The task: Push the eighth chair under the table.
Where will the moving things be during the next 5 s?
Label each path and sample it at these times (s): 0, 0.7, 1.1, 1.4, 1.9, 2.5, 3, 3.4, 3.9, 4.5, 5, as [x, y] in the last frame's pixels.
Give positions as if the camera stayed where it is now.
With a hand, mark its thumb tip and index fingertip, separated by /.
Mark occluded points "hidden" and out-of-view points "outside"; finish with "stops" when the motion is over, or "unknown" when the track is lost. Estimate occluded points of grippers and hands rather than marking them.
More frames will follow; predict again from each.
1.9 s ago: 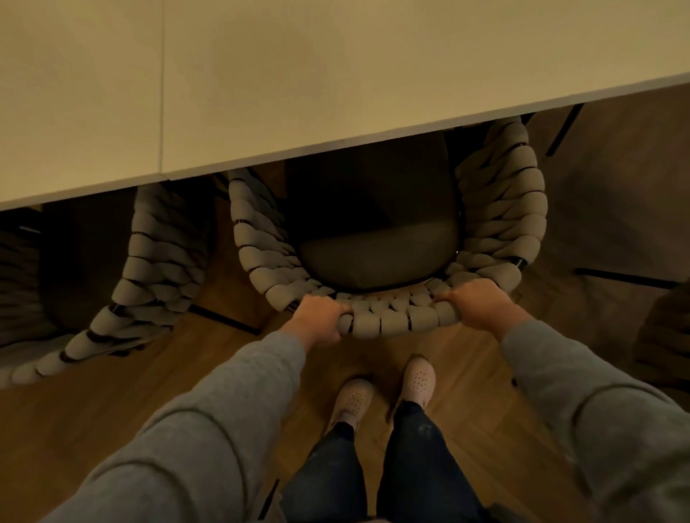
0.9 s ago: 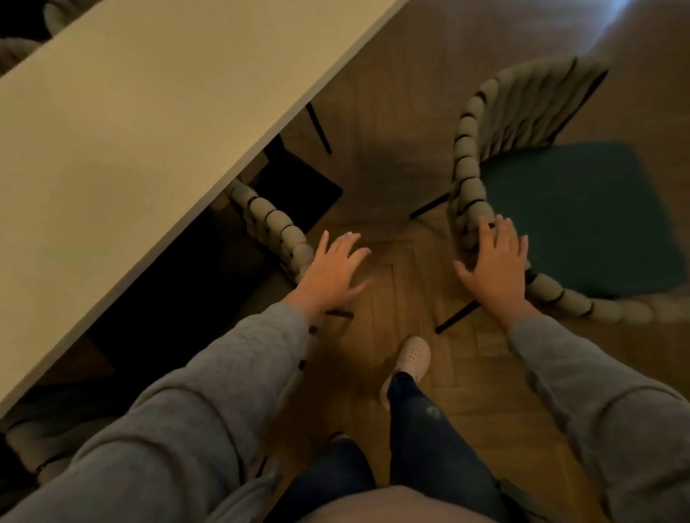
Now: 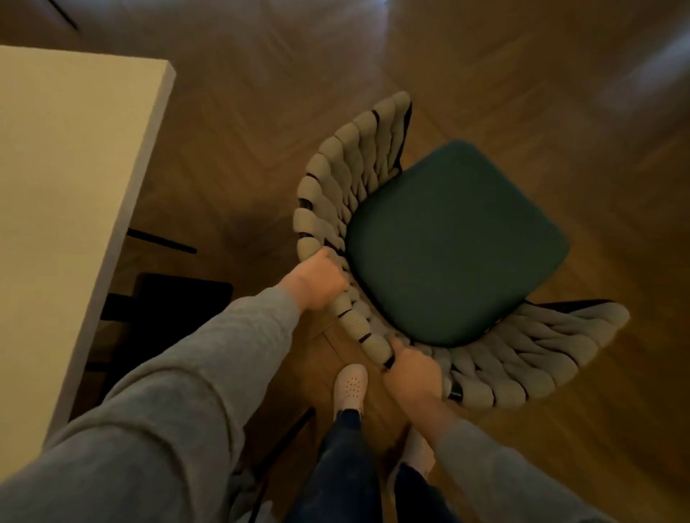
woven chair with green seat: [442, 259] [517, 379] [588, 522] outside outside [623, 443] [587, 316] [577, 292] [578, 355] [503, 340] [380, 322]
left hand: [329, 285]/[340, 281] [374, 404]/[383, 386] outside/[454, 520] outside outside outside/[533, 509] [536, 426]/[527, 406] [532, 412]/[523, 397] [623, 507]/[599, 472] [577, 448]/[556, 425] [490, 386]/[465, 352]
right hand: [387, 361]/[387, 332] [460, 460]/[444, 433] outside outside outside [680, 510]/[641, 491] [651, 381]/[616, 373] [652, 371]/[619, 365] outside/[654, 399] [597, 320]/[578, 326] [473, 260]/[460, 269]

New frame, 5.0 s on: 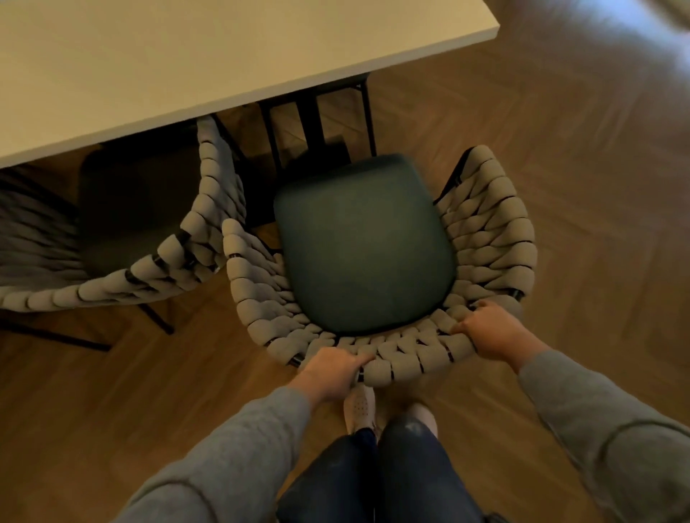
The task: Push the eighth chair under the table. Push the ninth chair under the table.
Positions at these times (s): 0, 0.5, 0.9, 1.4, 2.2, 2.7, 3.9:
woven chair with green seat: [370, 259] [378, 213] [374, 186] [356, 164] [347, 157] [337, 124] [337, 124]
left hand: [355, 373]/[376, 345] [374, 313]/[390, 289] [363, 272]/[377, 255] [321, 239]/[335, 229] [308, 228]/[319, 218] [411, 143]/[391, 133] outside
right hand: [466, 332]/[453, 328] [472, 275]/[456, 274] [462, 246]/[453, 247] [421, 211]/[421, 216] [408, 203]/[399, 206] [436, 146]/[426, 120] outside

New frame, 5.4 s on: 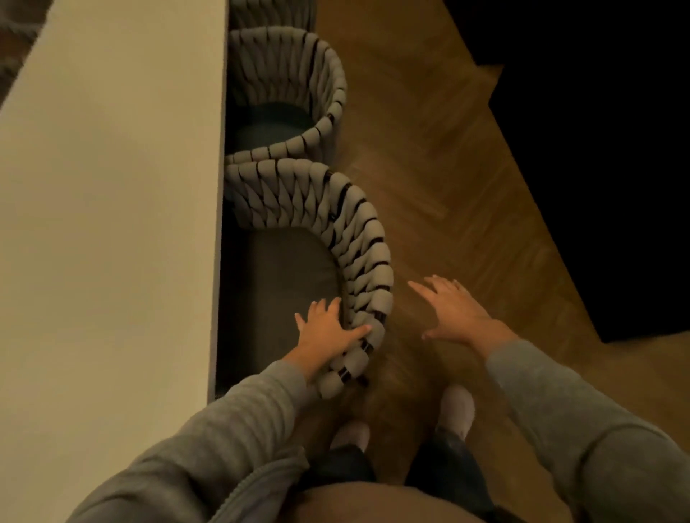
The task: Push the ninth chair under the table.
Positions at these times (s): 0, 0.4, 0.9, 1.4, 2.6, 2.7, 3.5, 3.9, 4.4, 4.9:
woven chair with gray seat: [296, 280] [303, 266] [292, 275] [299, 281] [298, 304] [295, 307] [294, 318] [290, 324] [285, 349] [285, 349]
left hand: [371, 324]/[338, 295] [397, 269]/[358, 284] [394, 289]/[365, 286] [388, 295]/[368, 291] [392, 318]/[377, 313] [388, 323]/[374, 317] [390, 327]/[373, 321] [396, 327]/[367, 319] [350, 164]/[320, 166] [358, 102]/[328, 93]
right hand: [419, 335]/[410, 277] [432, 255]/[390, 217] [370, 203]/[347, 215] [361, 204]/[347, 219] [356, 216]/[348, 234] [350, 219]/[344, 237] [350, 220]/[343, 236] [346, 220]/[334, 241] [353, 160]/[321, 141] [364, 62]/[332, 51]

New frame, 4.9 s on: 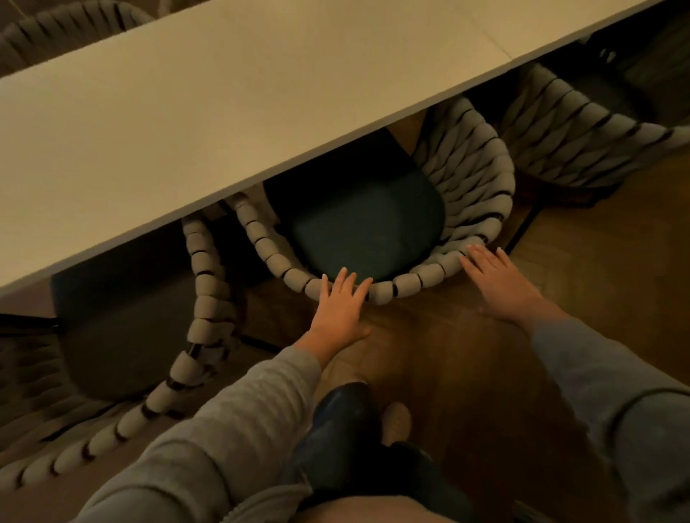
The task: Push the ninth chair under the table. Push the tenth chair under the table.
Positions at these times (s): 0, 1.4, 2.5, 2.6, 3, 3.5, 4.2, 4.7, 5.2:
woven chair with green seat: [367, 216] [385, 215] [381, 218] [373, 218] stops
woven chair with green seat: [598, 113] [598, 113] [598, 113] [598, 113] [598, 113] [598, 113] [594, 118] [606, 128] [590, 121]
left hand: [371, 325]/[369, 275] [383, 284]/[390, 273] [423, 296]/[392, 286] [439, 279]/[409, 276] [532, 142]/[525, 117] [675, 146]/[655, 116] [688, 138]/[676, 134] outside [678, 153]/[668, 147]
right hand: [474, 304]/[461, 250] [495, 235]/[474, 235] [490, 254]/[459, 232] [487, 243]/[460, 212] [607, 160]/[604, 112] outside outside outside outside

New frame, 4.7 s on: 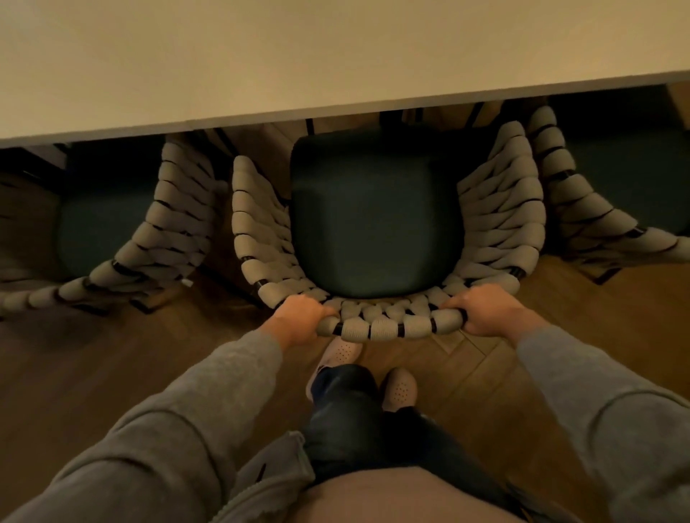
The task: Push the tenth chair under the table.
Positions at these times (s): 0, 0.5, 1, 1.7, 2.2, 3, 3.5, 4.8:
woven chair with green seat: [379, 226] [373, 213] [373, 212] [376, 213] [372, 216] [372, 211] [370, 205] [360, 205]
left hand: [320, 323]/[335, 309] [308, 291]/[324, 280] [305, 287]/[324, 273] [311, 286]/[324, 272] [312, 293]/[327, 279] [341, 301]/[357, 276] [336, 283]/[348, 268] [602, 277]/[609, 228]
right hand: [457, 320]/[438, 310] [432, 290]/[414, 279] [430, 285]/[413, 277] [439, 285]/[425, 282] [441, 288]/[418, 282] [442, 285]/[423, 267] [431, 275]/[417, 270] [676, 283]/[689, 221]

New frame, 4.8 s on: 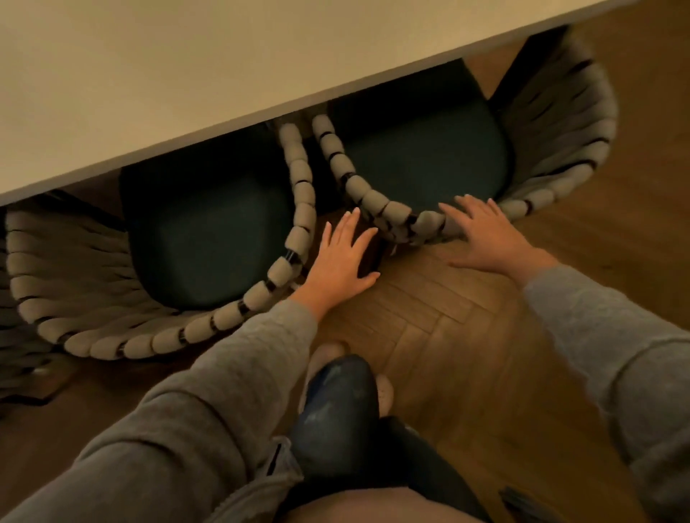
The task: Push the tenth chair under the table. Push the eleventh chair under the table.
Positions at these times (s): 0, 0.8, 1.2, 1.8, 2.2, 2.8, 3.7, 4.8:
woven chair with green seat: [442, 151] [447, 156] [475, 169] [481, 151] [489, 144] [499, 129] [520, 118] [624, 26]
left hand: [377, 273]/[374, 225] [449, 234]/[452, 214] [476, 262]/[472, 247] [469, 234]/[468, 217] [469, 227]/[469, 213] [480, 215]/[479, 201] [475, 222]/[472, 202] outside
right hand: [443, 260]/[441, 201] [570, 184]/[550, 185] [601, 224]/[584, 223] [579, 207]/[558, 205] [584, 194]/[561, 195] [588, 172]/[562, 171] [594, 192]/[561, 173] outside

